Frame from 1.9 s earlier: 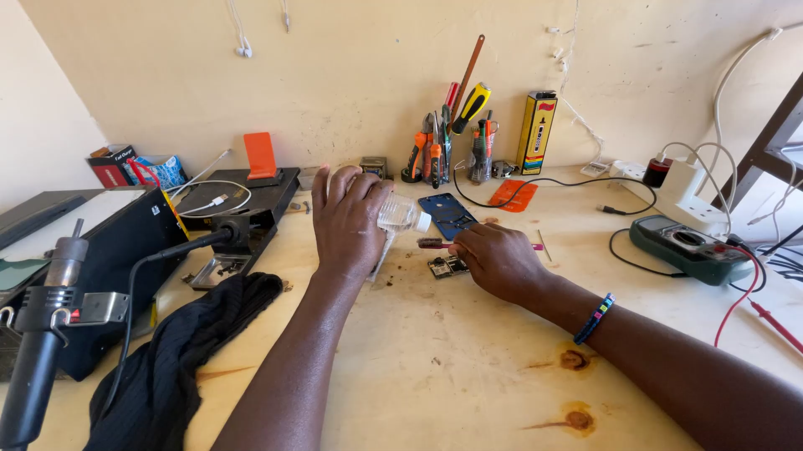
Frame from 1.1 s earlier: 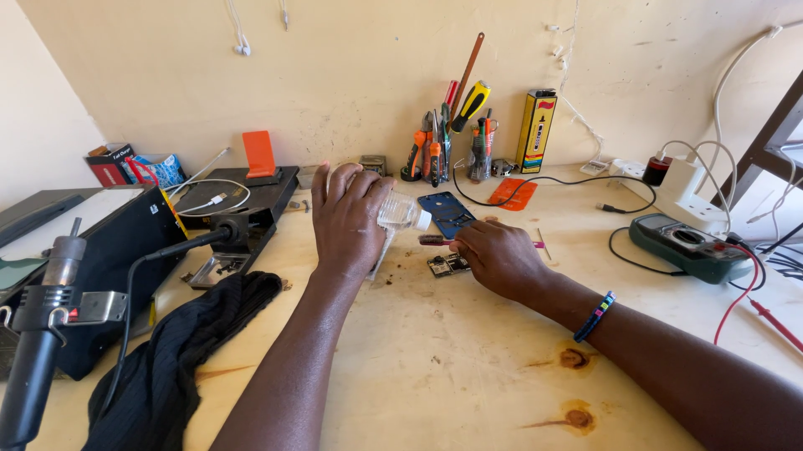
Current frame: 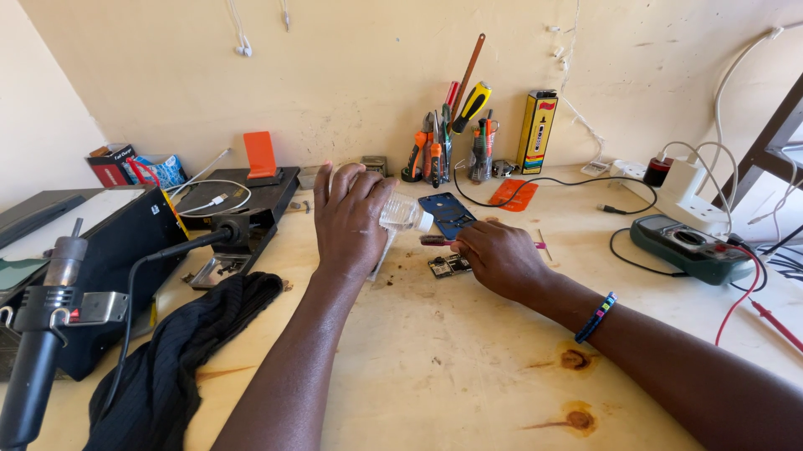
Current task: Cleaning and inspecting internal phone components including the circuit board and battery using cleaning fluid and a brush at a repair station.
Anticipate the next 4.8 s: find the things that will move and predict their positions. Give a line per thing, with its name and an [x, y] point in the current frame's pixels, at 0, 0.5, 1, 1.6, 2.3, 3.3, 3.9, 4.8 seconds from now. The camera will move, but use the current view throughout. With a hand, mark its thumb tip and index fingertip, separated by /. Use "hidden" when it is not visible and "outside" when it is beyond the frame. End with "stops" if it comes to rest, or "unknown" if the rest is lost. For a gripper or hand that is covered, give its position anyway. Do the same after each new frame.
clear plastic bottle with white cap: [393, 209] [387, 190] [397, 206] [403, 203] stops
pink toothbrush: [474, 244] [478, 234] [473, 239] [485, 238] [479, 239] [498, 229] [486, 249] [489, 207]
small phone circuit board: [449, 264] [449, 264] [449, 264] [449, 264] [456, 256] [434, 232] [373, 206] [446, 273]
left hand: [369, 204]/[392, 184] [387, 216]/[376, 170] [431, 211]/[388, 202] [432, 200]/[434, 193] [465, 276]/[448, 248] [435, 233]/[442, 209] [368, 188]/[361, 181] [444, 262]/[447, 249]
right hand: [460, 241]/[458, 245] [468, 248]/[468, 240] [466, 273]/[460, 245] [480, 250]/[475, 244] [473, 256]/[467, 250] [489, 260]/[493, 252] [489, 264]/[491, 268] [478, 221]/[487, 225]

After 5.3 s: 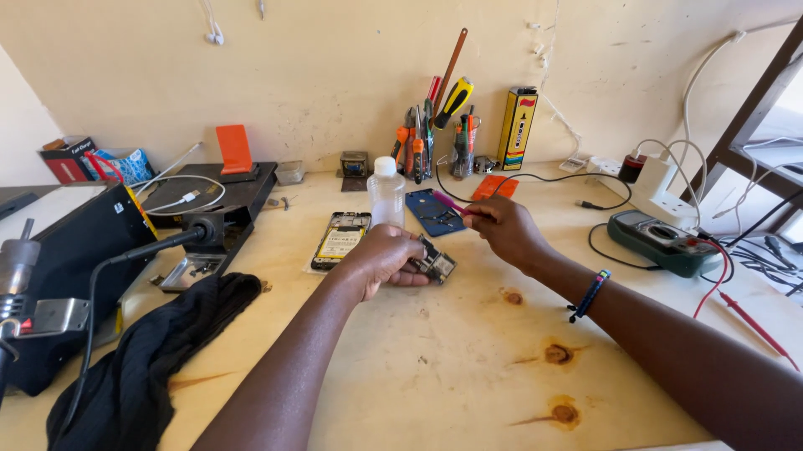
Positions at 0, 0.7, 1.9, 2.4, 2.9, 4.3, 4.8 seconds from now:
pink toothbrush: [469, 214] [470, 237] [475, 247] [481, 242] [468, 245] [478, 239] [475, 241]
small phone circuit board: [434, 262] [422, 249] [423, 254] stops
left hand: [427, 254]/[423, 245] [423, 233]/[418, 236] [413, 237]/[421, 235] stops
right hand: [464, 219]/[464, 216] [461, 239]/[461, 241] [462, 252]/[460, 250] [469, 250]/[467, 246] [456, 254]/[448, 248] [468, 246]/[460, 235] [463, 249]/[458, 242]

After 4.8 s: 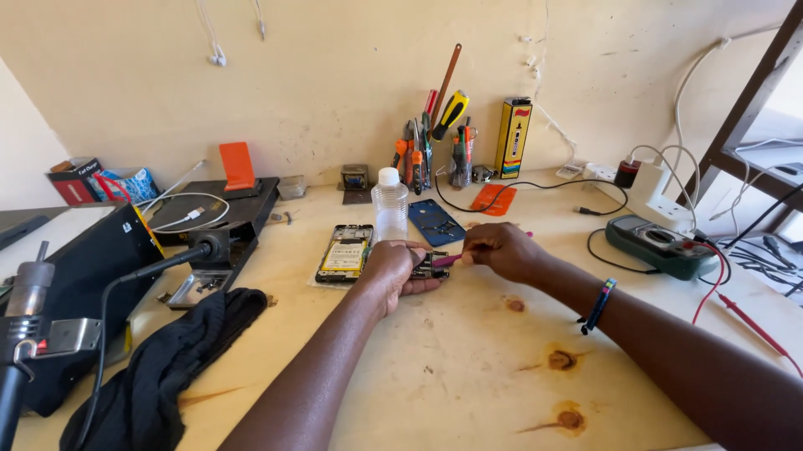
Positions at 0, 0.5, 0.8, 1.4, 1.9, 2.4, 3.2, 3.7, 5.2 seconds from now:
left hand: [419, 249]/[429, 247] [417, 250]/[428, 247] [419, 252]/[430, 249] [419, 251]/[430, 247] [422, 250]/[433, 246] [422, 250]/[433, 247] [424, 252]/[434, 247] [423, 251]/[435, 246] [417, 208]/[436, 239]
right hand: [465, 258]/[460, 251] [464, 262]/[466, 260] [468, 274]/[470, 271] [464, 254]/[469, 251] [454, 255]/[465, 253] [466, 247]/[474, 247] [465, 251]/[472, 249] [476, 251]/[483, 249] [461, 255]/[462, 257]

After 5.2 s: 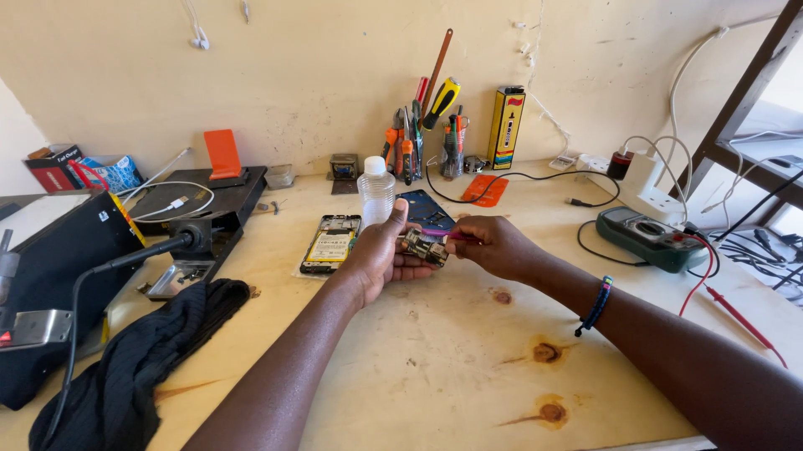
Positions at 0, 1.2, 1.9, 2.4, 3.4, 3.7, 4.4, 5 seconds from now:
pink toothbrush: [470, 238] [472, 226] [473, 220] [474, 225] [469, 235] [467, 238] stops
left hand: [402, 197]/[423, 230] [428, 259]/[424, 229] [432, 266]/[429, 240] [432, 259]/[425, 244] [395, 213]/[383, 166] [356, 218]/[378, 186] [362, 215]/[388, 197] [368, 211]/[393, 198]
right hand: [447, 245]/[449, 248] [460, 227]/[466, 228] [465, 223]/[466, 225] [465, 225]/[467, 226] [460, 233]/[458, 226] [457, 235]/[454, 233] [454, 238]/[453, 241] [453, 238]/[453, 242]

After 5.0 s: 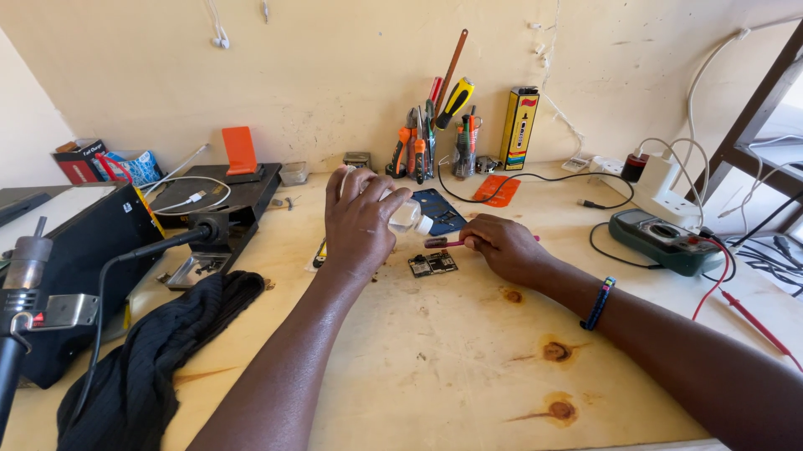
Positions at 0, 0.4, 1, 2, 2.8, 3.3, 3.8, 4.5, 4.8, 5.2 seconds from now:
left hand: [379, 208]/[404, 196] [382, 210]/[405, 197] [383, 213]/[408, 198] [387, 211]/[409, 200] [388, 210]/[410, 200] [390, 206]/[410, 200] [393, 207]/[410, 201] stops

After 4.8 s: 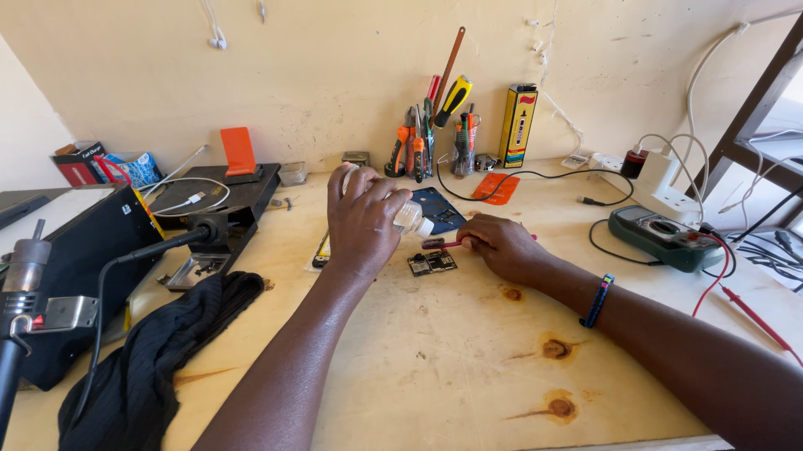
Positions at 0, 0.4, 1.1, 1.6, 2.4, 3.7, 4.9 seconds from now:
pink toothbrush: [473, 242] [473, 242] [482, 230] [484, 227] [486, 239] [476, 242] [482, 245]
left hand: [396, 203]/[407, 199] [395, 204]/[407, 198] [418, 203]/[385, 179] [435, 247]/[408, 256] [429, 275]/[427, 253] stops
right hand: [461, 238]/[460, 241] [461, 237]/[460, 241] [473, 225]/[468, 225] [479, 227]/[476, 223] [477, 250]/[478, 239] [461, 252]/[466, 240] [470, 261]/[468, 249]

